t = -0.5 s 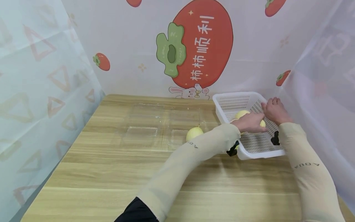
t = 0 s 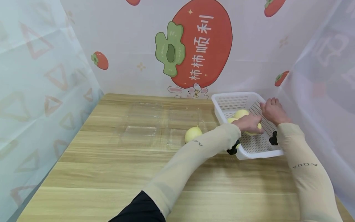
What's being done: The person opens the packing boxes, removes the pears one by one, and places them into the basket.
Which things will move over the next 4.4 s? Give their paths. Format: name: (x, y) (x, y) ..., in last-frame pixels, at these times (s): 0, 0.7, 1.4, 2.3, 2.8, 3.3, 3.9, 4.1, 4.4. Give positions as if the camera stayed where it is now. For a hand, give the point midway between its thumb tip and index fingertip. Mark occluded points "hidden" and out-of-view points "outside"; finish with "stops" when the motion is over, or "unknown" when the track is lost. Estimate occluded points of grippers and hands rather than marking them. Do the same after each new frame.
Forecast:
yellow pear: (252, 127) (249, 129) (256, 136) stops
left hand: (262, 129) (256, 127) (246, 110) (227, 113) (217, 121) (208, 129) (200, 137) stops

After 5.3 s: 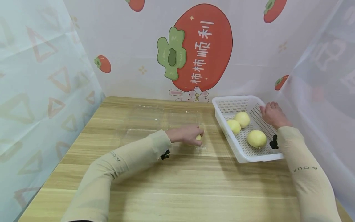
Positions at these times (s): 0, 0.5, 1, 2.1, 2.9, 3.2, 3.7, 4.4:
yellow pear: (195, 138) (204, 132) (219, 128) (248, 130) (250, 133) (248, 135) (247, 136) hidden
left hand: (199, 141) (209, 136) (224, 132) (256, 133) (258, 135) (257, 136) (257, 138) unknown

